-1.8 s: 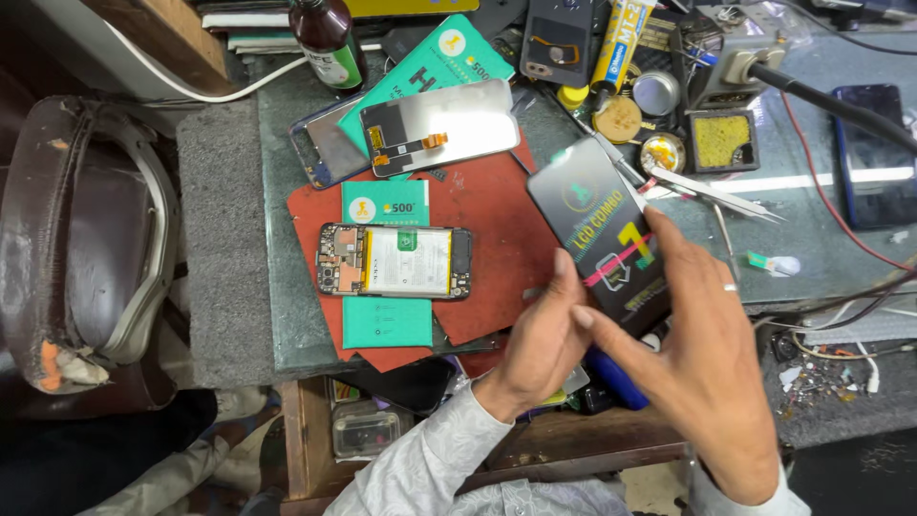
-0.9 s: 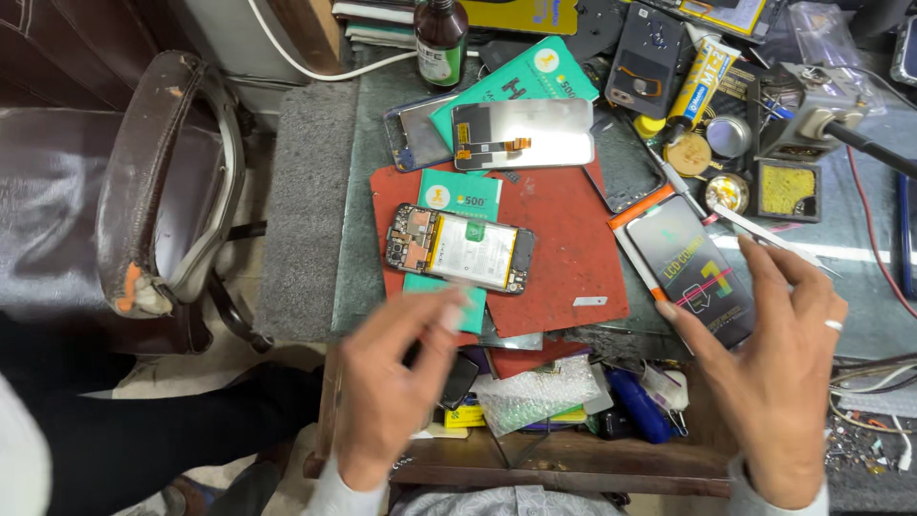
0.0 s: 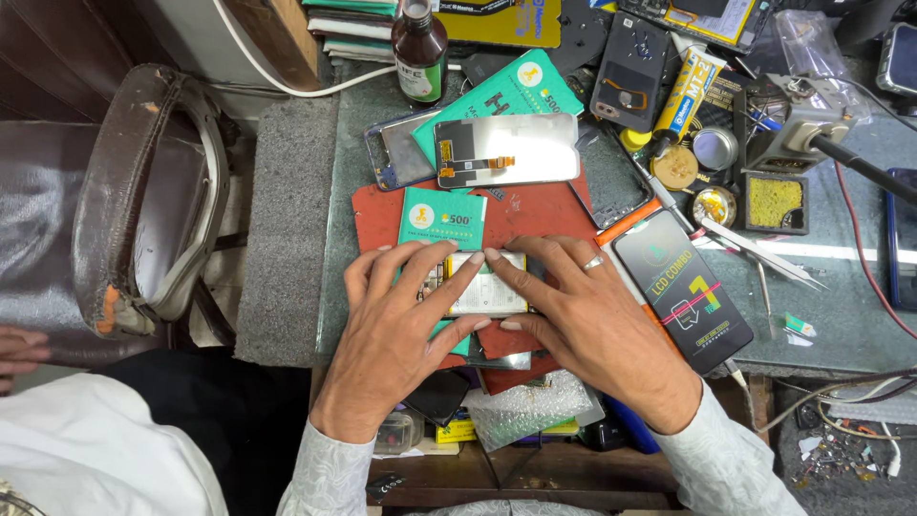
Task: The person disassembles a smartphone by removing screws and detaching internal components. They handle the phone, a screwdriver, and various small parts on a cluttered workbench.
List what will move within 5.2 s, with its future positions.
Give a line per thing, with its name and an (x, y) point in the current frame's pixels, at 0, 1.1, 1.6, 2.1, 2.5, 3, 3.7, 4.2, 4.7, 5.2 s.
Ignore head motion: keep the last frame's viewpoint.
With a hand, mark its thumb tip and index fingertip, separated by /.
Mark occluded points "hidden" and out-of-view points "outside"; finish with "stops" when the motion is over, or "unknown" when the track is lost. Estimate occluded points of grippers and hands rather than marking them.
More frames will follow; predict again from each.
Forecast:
opened phone body with battery and new screen: (461, 284) (487, 276) (485, 273) (477, 280) (468, 286) (476, 300) stops
blue phone housing frame: (400, 152) (400, 152) (400, 152) (400, 152) (400, 152) (400, 152) (405, 158) (402, 158) (355, 190) (373, 241)
silver-backed display panel with flex cable: (507, 151) (507, 151) (507, 151) (507, 151) (507, 151) (507, 151) (490, 161) (498, 159) (515, 161) (533, 144)
teal HD screen package: (499, 103) (499, 103) (499, 103) (499, 103) (499, 103) (499, 103) (455, 128) (471, 121) stops
left hand: (483, 326)/(476, 262) (507, 307)/(508, 248) (496, 291)/(490, 237) (479, 304)/(472, 257) (452, 308)/(443, 266) (439, 289)/(429, 250) (405, 211)/(394, 122) (397, 235)/(367, 154) (330, 292)/(283, 216) (340, 375)/(266, 305)
right hand: (514, 327)/(491, 255) (670, 66)/(662, 40) (682, 86)/(677, 77) (635, 121)/(650, 94) (597, 158)/(596, 141) (595, 204)/(607, 148) (538, 213)/(493, 98) (543, 210)/(487, 110) (560, 214)/(510, 115) (536, 293)/(551, 223)

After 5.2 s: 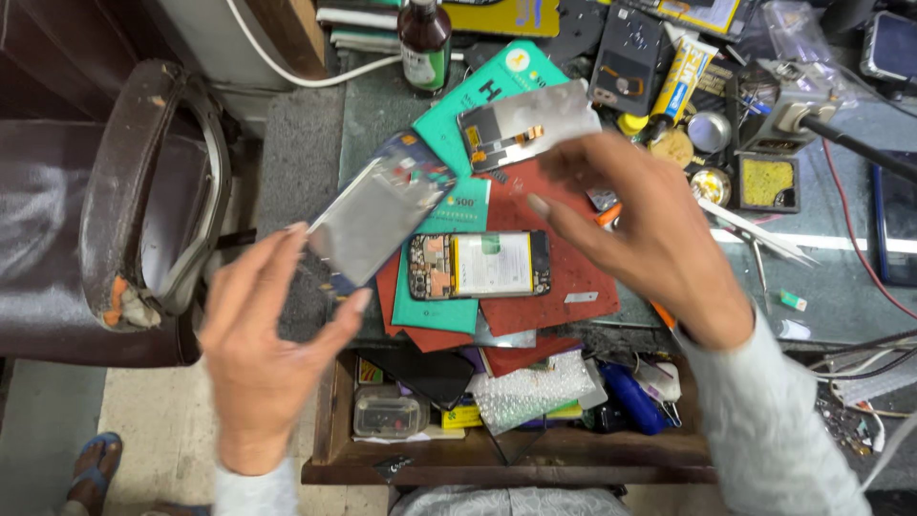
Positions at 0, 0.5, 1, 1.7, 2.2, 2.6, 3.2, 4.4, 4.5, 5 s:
opened phone body with battery and new screen: (479, 265) (479, 265) (479, 265) (479, 265) (481, 259) (483, 255) (486, 247) (506, 248) (508, 258) (515, 298)
blue phone housing frame: (378, 212) (607, 274) (622, 263) (492, 251) (486, 247) (490, 244) (497, 250) (519, 239) (520, 251) (526, 289)
left hand: (360, 296)/(297, 229) (561, 374)/(519, 318) (503, 341)/(495, 318) (385, 258)/(377, 236) (402, 242)/(393, 203) (404, 229)/(403, 192) (410, 246)/(407, 199) (491, 266)/(444, 185) (499, 277)/(453, 191) (513, 334)/(469, 234)
right hand: (532, 216)/(544, 157) (589, 323)/(544, 288) (675, 274)/(573, 258) (491, 278)/(489, 194) (474, 264)/(466, 187) (480, 254)/(470, 181) (489, 271)/(480, 193) (511, 291)/(519, 227) (519, 308)/(518, 244) (533, 364)/(526, 301)

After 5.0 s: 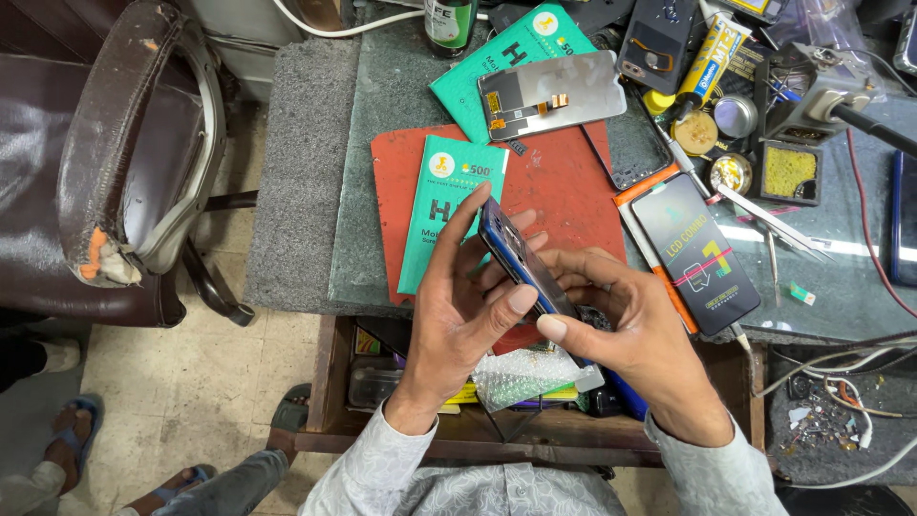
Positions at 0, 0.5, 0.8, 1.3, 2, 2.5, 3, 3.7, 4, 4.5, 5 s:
opened phone body with battery and new screen: (520, 269) (538, 335) (538, 356) (519, 452) (542, 469) (536, 470) (541, 465) (545, 463) (540, 461) (551, 452) (540, 386)
blue phone housing frame: (529, 264) (549, 331) (548, 357) (546, 442) (562, 402) (555, 409) (561, 410) (567, 411) (554, 408) (549, 396) (554, 315)
left hand: (528, 293)/(486, 189) (533, 347)/(503, 235) (537, 365)/(504, 262) (545, 454)/(508, 355) (513, 446)/(526, 376) (517, 409)/(538, 386) (531, 408)/(544, 389) (528, 420)/(536, 394) (519, 433)/(520, 402) (503, 442)/(509, 400) (508, 383)/(509, 355)
right hand: (543, 329)/(537, 266) (558, 378)/(556, 305) (555, 398)/(553, 325) (549, 477)/(546, 394) (568, 449)/(564, 386) (568, 442)/(565, 394) (581, 422)/(571, 390) (595, 447)/(578, 399) (578, 448)/(571, 404) (564, 444)/(561, 388) (576, 400)/(567, 328)

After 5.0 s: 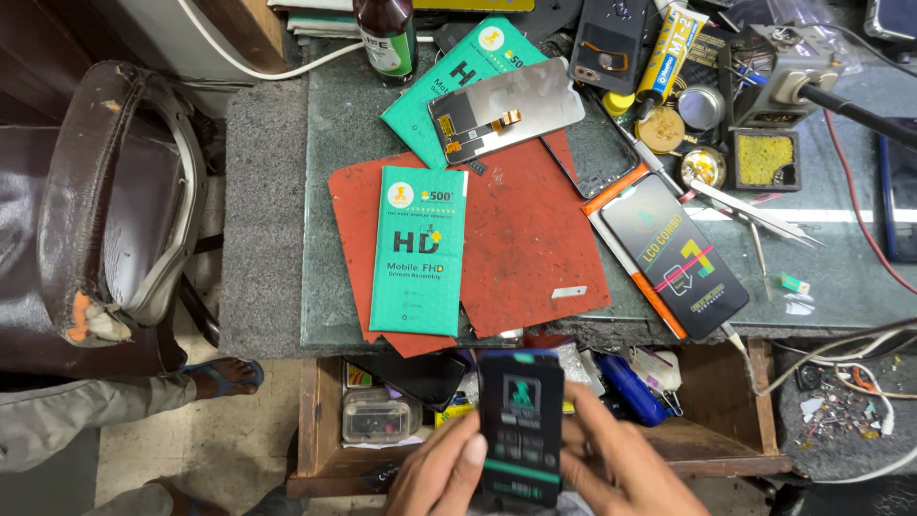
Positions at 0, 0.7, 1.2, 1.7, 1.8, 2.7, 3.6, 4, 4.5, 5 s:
opened phone body with battery and new screen: (520, 430) (455, 348) (494, 339) (502, 340) (505, 339) (471, 336) (405, 319) (416, 274) (485, 240) (491, 254)
blue phone housing frame: (521, 358) (474, 328) (502, 310) (503, 299) (505, 299) (473, 303) (419, 287) (429, 254) (421, 278) (423, 278)
left hand: (479, 438)/(482, 402) (456, 323)/(419, 258) (479, 313)/(442, 254) (427, 292)/(459, 244) (432, 293)/(465, 246) (448, 303)/(439, 241) (430, 330)/(336, 194) (481, 310)/(327, 181) (425, 298)/(390, 217) (441, 293)/(429, 261)
right hand: (549, 455)/(535, 374) (590, 416)/(590, 371) (625, 353)/(623, 331) (602, 337)/(623, 311) (612, 327)/(626, 312) (554, 358)/(577, 326) (527, 385)/(540, 358) (485, 334)/(483, 303) (494, 301)/(487, 277) (476, 317)/(477, 288)

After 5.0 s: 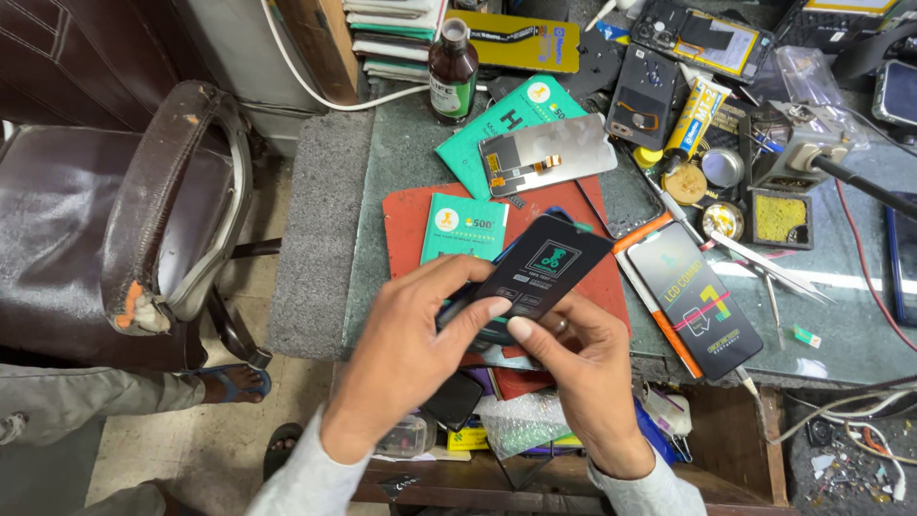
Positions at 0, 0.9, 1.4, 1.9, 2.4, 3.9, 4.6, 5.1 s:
opened phone body with battery and new screen: (539, 277) (486, 269) (483, 272) (507, 273) (533, 279) (514, 296) (520, 301) (528, 294)
blue phone housing frame: (480, 291) (477, 246) (482, 251) (510, 250) (542, 254) (521, 337) (521, 296) (531, 288)
left hand: (501, 303)/(492, 276) (429, 270)/(419, 237) (409, 257)/(417, 246) (447, 263)/(468, 243) (521, 268)/(523, 238) (461, 317)/(456, 258) (488, 314)/(487, 290) (499, 301)/(493, 285)
right hand: (518, 330)/(520, 305) (529, 276)/(527, 258) (528, 278)/(524, 262) (542, 283)/(541, 269) (559, 287)/(557, 272) (582, 306)/(596, 243) (578, 307)/(578, 290) (582, 314)/(584, 286)

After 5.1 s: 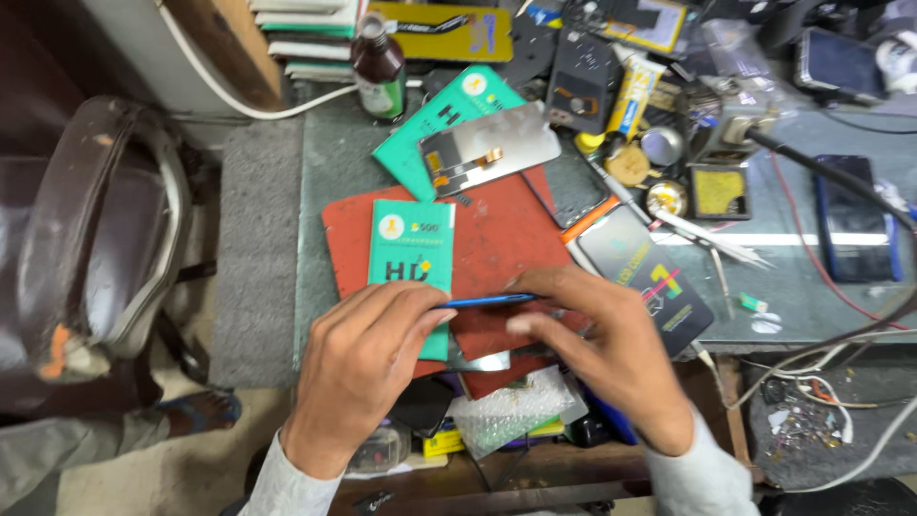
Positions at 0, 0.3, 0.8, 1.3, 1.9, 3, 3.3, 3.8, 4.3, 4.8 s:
opened phone body with battery and new screen: (473, 305) (452, 320) (448, 317) (413, 318) (395, 310) (435, 293) (431, 273) (430, 266) (435, 265) (447, 277)
blue phone housing frame: (476, 300) (457, 315) (452, 310) (419, 309) (399, 300) (439, 289) (433, 269) (432, 261) (438, 261) (451, 272)
left hand: (443, 318)/(434, 302) (435, 327)/(422, 314) (436, 326)/(424, 313) (409, 328)/(392, 312) (394, 325)/(373, 301) (428, 305)/(422, 285) (427, 283)/(419, 264) (428, 278)/(418, 255) (429, 276)/(421, 257) (439, 291)/(431, 270)
right hand: (531, 319)/(530, 290) (653, 58)/(657, 49) (566, 61)/(601, 46) (555, 40)/(586, 42) (538, 44)/(564, 45) outside (513, 240)/(500, 227) (496, 251)/(474, 231) (484, 280)/(477, 253) (491, 292)/(495, 248)

